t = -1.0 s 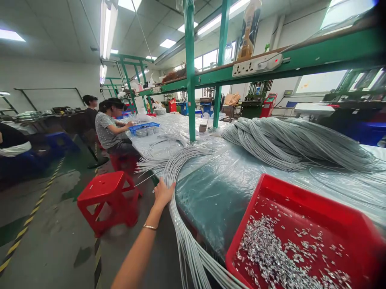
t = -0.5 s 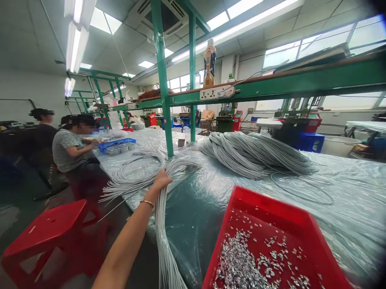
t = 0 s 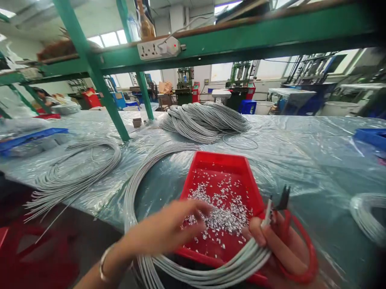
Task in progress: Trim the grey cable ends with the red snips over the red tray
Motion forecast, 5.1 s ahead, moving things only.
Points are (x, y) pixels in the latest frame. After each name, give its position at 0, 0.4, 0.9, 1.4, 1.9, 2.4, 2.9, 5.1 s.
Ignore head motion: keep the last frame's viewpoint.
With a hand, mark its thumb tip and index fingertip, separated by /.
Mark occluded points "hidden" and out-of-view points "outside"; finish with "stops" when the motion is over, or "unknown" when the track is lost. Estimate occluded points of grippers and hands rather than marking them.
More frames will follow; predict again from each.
grey cable bundle: (131, 215) (129, 250) (130, 248) (130, 252) (129, 257) (125, 249) (128, 243) (129, 243)
red-handled snips: (286, 225) (293, 243) (324, 259) (264, 242) (269, 247) (273, 247) (266, 241) hidden
left hand: (197, 220)/(205, 204) (249, 273)/(245, 268) (235, 254)/(228, 249) (243, 271)/(236, 265) (223, 251)/(228, 254) (242, 272)/(235, 263) (254, 274)/(252, 278) (248, 275)/(245, 276)
right hand: (261, 224)/(262, 238) (272, 260)/(268, 237) (314, 282)/(288, 244) (233, 255)/(242, 230) (244, 260)/(248, 235) (246, 258)/(251, 235) (236, 251)/(245, 229) unknown

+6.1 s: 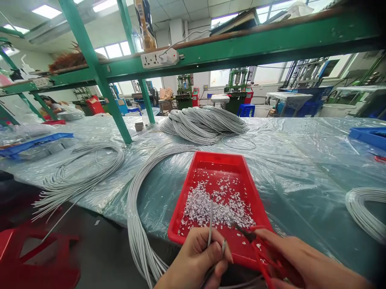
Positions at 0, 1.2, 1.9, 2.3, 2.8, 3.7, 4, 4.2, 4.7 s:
grey cable bundle: (133, 221) (136, 219) (135, 208) (135, 207) (133, 212) (134, 221) stops
red-handled snips: (258, 247) (251, 231) (233, 206) (242, 206) (249, 228) (249, 223) (254, 218) (249, 226) (243, 201)
left hand: (224, 243)/(228, 256) (234, 248)/(233, 274) (231, 231)/(228, 239) (228, 229)/(227, 242) (223, 225)/(219, 237) (235, 228)/(220, 235) (231, 223)/(221, 233) (231, 227)/(225, 238) (221, 222)/(221, 220)
right hand: (265, 265)/(247, 225) (228, 247)/(231, 247) (227, 212)/(238, 232) (228, 213)/(227, 225) (218, 229)/(227, 229) (223, 235)/(231, 227) (224, 226)/(231, 227) (236, 237)/(245, 238) (237, 215)/(235, 200)

